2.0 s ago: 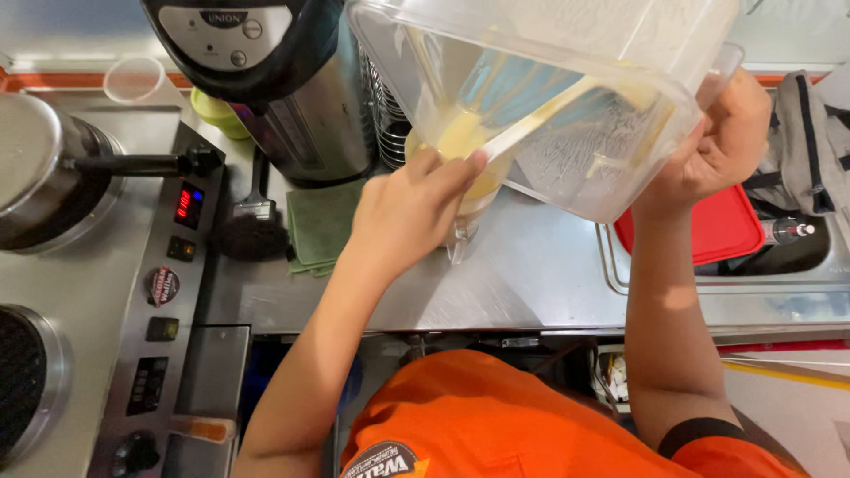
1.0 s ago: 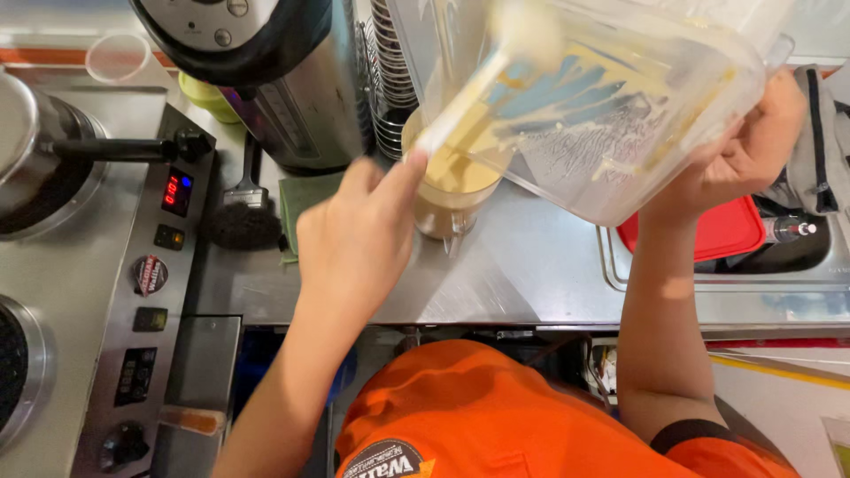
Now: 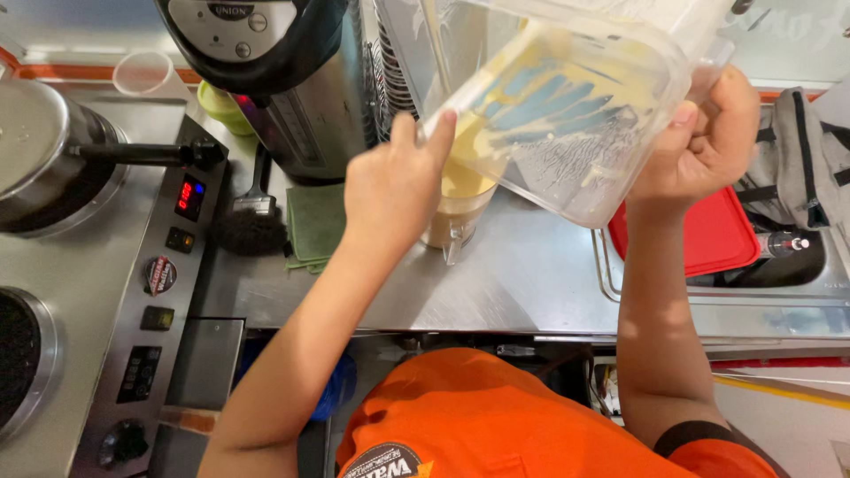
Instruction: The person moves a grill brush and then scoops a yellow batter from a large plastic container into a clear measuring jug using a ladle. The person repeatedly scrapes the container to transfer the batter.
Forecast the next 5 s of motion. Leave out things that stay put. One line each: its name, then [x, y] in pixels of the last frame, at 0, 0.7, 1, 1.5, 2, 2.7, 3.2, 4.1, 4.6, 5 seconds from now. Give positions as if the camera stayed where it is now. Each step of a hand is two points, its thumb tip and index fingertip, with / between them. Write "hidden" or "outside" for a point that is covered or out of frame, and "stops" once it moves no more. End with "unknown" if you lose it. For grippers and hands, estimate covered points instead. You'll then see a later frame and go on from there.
large clear plastic container: [558, 86] [550, 78] [557, 81] [545, 80] [552, 82] [551, 85] [556, 79] [541, 81] [542, 84] [559, 87]
white plastic ladle: [489, 77] [529, 76] [547, 119] [557, 120] [556, 113] [493, 72] [498, 86] [458, 129] [440, 148] [466, 124]
left hand: [424, 148]/[447, 102] [471, 173]/[488, 124] [483, 199]/[503, 155] [493, 199]/[512, 155] [479, 193]/[502, 151] [433, 149]/[450, 119] [458, 151]/[465, 130] [428, 212]/[428, 191] [397, 242]/[402, 215] [427, 205]/[431, 178]
right hand: [686, 106]/[705, 67] [684, 114]/[698, 78] [685, 107]/[691, 75] [676, 110]/[683, 79] [684, 110]/[688, 81] [684, 105]/[694, 71] [685, 121]/[702, 84] [671, 144]/[693, 96] [661, 139]/[688, 88] [648, 116]/[691, 92]

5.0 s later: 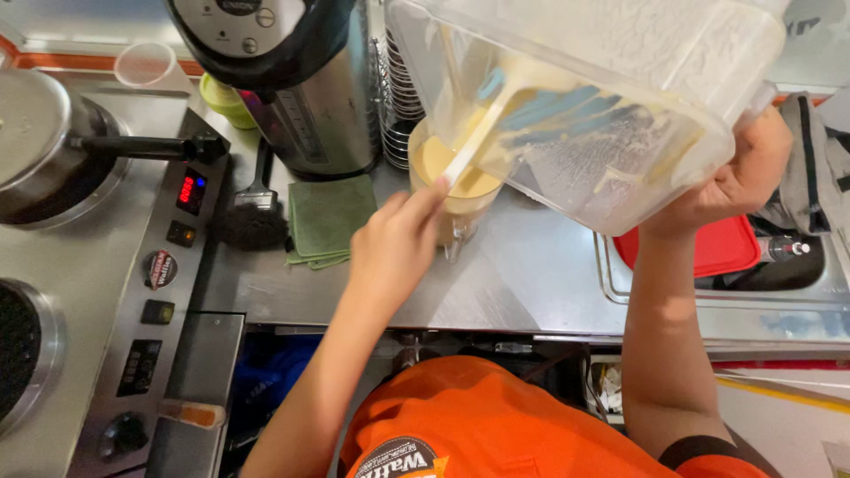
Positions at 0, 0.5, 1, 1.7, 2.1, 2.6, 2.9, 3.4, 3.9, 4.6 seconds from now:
white plastic ladle: [485, 127] [504, 128] [531, 135] [447, 154] [491, 165] [526, 111] [501, 112] [518, 118] [518, 119] [489, 160]
left hand: [443, 208]/[447, 181] [454, 207]/[460, 179] [466, 209]/[480, 182] [383, 230]/[392, 205] [419, 230]/[431, 208] [469, 179]/[482, 157] [464, 192]/[469, 165] [469, 196]/[477, 168] [478, 190]/[486, 162] [441, 243]/[447, 218]
right hand: [675, 126]/[719, 102] [702, 184]/[729, 103] [692, 136]/[727, 92] [689, 133]/[729, 92] [703, 116]/[730, 95] [687, 117]/[727, 89] [703, 142]/[732, 90] [702, 146]/[728, 96] [713, 153]/[740, 107] [720, 141]/[738, 100]

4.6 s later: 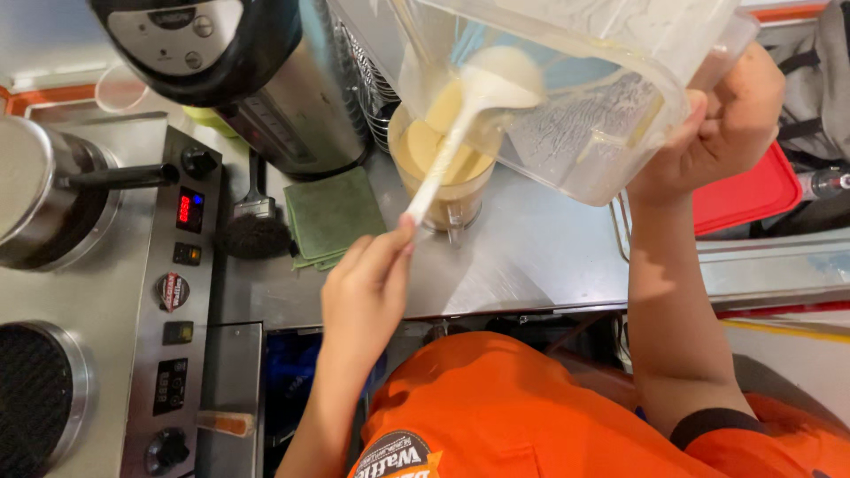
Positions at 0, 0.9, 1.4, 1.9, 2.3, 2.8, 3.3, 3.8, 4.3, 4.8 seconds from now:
large clear plastic container: [542, 73] [544, 62] [531, 57] [530, 53] [529, 53] [537, 52] [534, 55] [547, 51] [560, 55] [527, 59]
white plastic ladle: [450, 149] [450, 87] [442, 124] [432, 135] [409, 152] [414, 149] [412, 157] [426, 170] [516, 153] [494, 123]
left hand: [412, 241]/[414, 215] [433, 150]/[431, 122] [405, 218]/[405, 196] [391, 234]/[393, 213] [379, 248]/[379, 232] [391, 253]/[391, 241] [393, 252]/[393, 237] [385, 277]/[385, 253] [447, 250]/[453, 223] [433, 217]/[437, 187]
right hand: [690, 101]/[711, 48] [671, 131]/[707, 71] [683, 119]/[664, 63] [683, 112]/[692, 36] [689, 106]/[680, 39] [679, 107]/[676, 50] [679, 112]/[669, 46] [695, 92]/[683, 39] [664, 99]/[696, 31] [659, 87]/[700, 32]

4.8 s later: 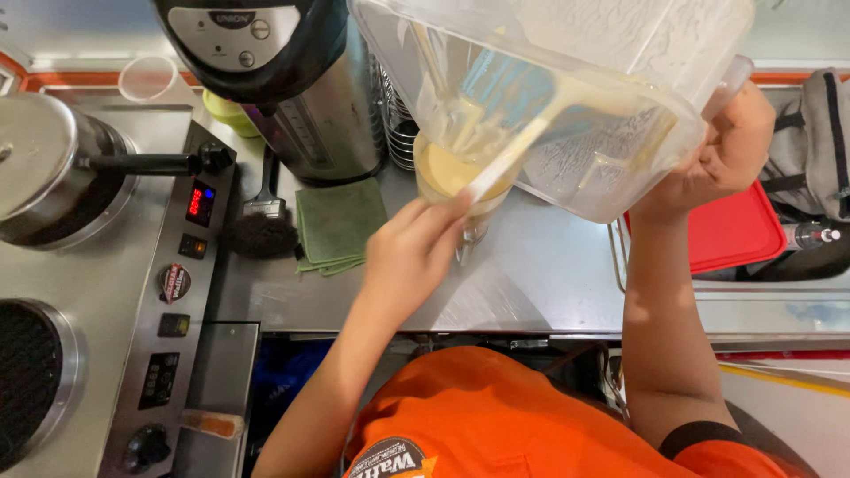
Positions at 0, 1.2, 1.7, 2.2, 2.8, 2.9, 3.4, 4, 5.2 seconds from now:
large clear plastic container: [558, 86] [539, 72] [546, 81] [562, 83] [557, 86] [555, 86] [558, 79] [550, 80] [538, 81]
white plastic ladle: [523, 141] [481, 132] [465, 121] [470, 133] [463, 132] [470, 116] [461, 147] [495, 114] [524, 136]
left hand: [458, 224]/[465, 196] [449, 185]/[452, 163] [426, 200]/[427, 179] [435, 214]/[437, 195] [434, 216]/[432, 199] [442, 191]/[439, 171] [425, 232]/[425, 210] [466, 184]/[471, 154] [484, 197]/[492, 170]
right hand: [679, 118]/[716, 73] [669, 140]/[699, 93] [692, 130]/[716, 84] [698, 140]/[724, 95] [696, 133]/[723, 85] [692, 135]/[719, 91] [697, 132]/[724, 85] [690, 138]/[723, 89] [684, 130]/[711, 73]

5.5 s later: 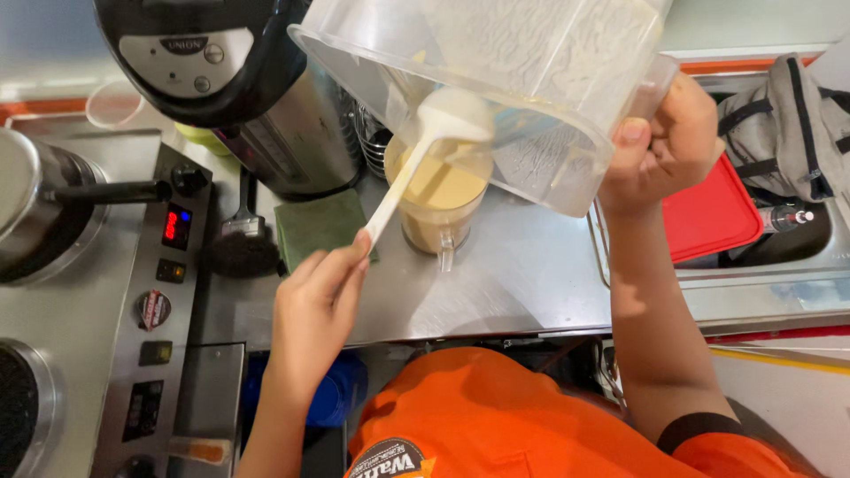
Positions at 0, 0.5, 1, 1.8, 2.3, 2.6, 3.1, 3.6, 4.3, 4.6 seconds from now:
large clear plastic container: [489, 82] [494, 90] [497, 88] [504, 92] [498, 95] [500, 95] [495, 94] [492, 91] [506, 88] [516, 91]
white plastic ladle: [405, 175] [426, 171] [484, 151] [377, 190] [379, 194] [446, 193] [430, 211] [398, 180] [391, 199] [394, 178]
left hand: [363, 263]/[366, 238] [384, 249]/[385, 230] [419, 224]/[427, 196] [325, 269]/[330, 242] [332, 271]/[336, 246] [376, 269]/[382, 245] [357, 283]/[365, 260] [372, 268]/[367, 255] [370, 302]/[370, 289] [378, 271]/[377, 258]
right hand: [631, 124]/[654, 72] [637, 122]/[658, 67] [636, 126]/[659, 73] [643, 112]/[659, 65] [633, 113]/[650, 64] [636, 113]/[655, 63] [639, 115]/[658, 65] [631, 139]/[663, 78] [629, 150]/[617, 98] [621, 153]/[610, 97]

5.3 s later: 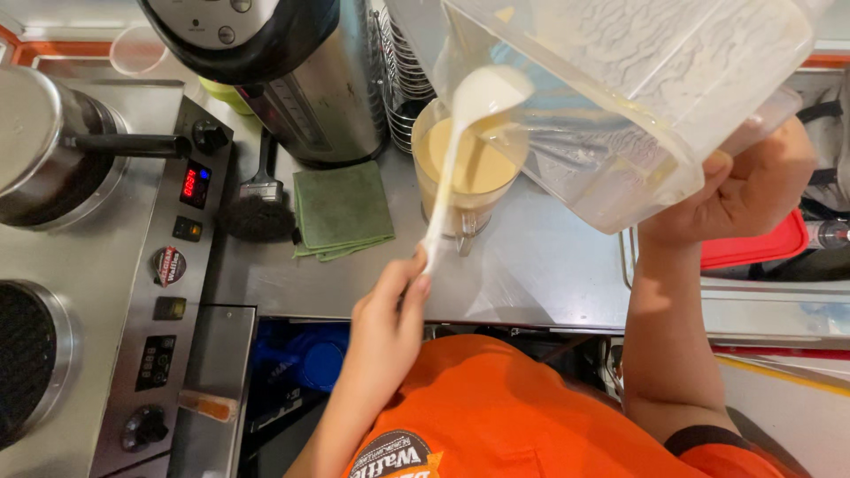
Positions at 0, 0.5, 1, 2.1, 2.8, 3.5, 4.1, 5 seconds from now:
large clear plastic container: [598, 86] [613, 90] [614, 89] [601, 88] [619, 89] [621, 89] [621, 93] [606, 88]
white plastic ladle: [446, 179] [461, 180] [459, 179] [412, 229] [427, 229] [420, 227] [435, 183] [450, 181]
left hand: [420, 277]/[420, 258] [422, 276]/[425, 246] [416, 277]/[418, 252] [382, 317]/[384, 302] [396, 313]/[398, 299] [395, 310]/[399, 302] [409, 275]/[394, 239] [431, 273]/[425, 240]
right hand: [706, 170]/[746, 113] [714, 167]/[748, 117] [715, 165]/[742, 106] [730, 127]/[749, 80] [735, 133]/[764, 87] [747, 126]/[766, 83] [746, 138]/[766, 109] [690, 190]/[695, 128]

